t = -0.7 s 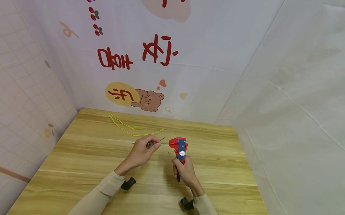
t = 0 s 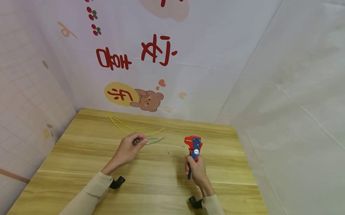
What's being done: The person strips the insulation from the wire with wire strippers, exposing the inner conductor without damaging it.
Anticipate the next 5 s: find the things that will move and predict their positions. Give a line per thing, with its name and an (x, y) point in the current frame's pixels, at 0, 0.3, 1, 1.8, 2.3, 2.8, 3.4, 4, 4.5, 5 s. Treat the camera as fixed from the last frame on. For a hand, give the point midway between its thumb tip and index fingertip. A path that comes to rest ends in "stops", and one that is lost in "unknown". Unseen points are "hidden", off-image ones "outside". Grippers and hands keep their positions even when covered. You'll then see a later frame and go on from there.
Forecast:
red and blue wire stripper: (195, 150) (196, 150) (198, 151) (201, 152) (202, 153) (203, 154) stops
short green wire: (148, 140) (149, 140) (150, 141) (151, 142) (154, 143) (157, 145) (158, 146) stops
left hand: (146, 142) (147, 143) (147, 144) (149, 145) (153, 147) (156, 148) (157, 148) (159, 149) stops
right hand: (186, 162) (187, 162) (189, 163) (192, 163) (192, 164) (192, 164) (192, 165) (192, 165) (193, 164) (194, 164)

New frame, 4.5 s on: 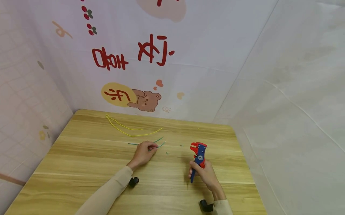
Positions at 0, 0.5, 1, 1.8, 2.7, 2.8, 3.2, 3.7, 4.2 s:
red and blue wire stripper: (199, 156) (201, 157) (203, 155) (208, 155) stops
right hand: (191, 164) (192, 164) (195, 162) (201, 162) (206, 161) (206, 161) (206, 161) (210, 159) (211, 160)

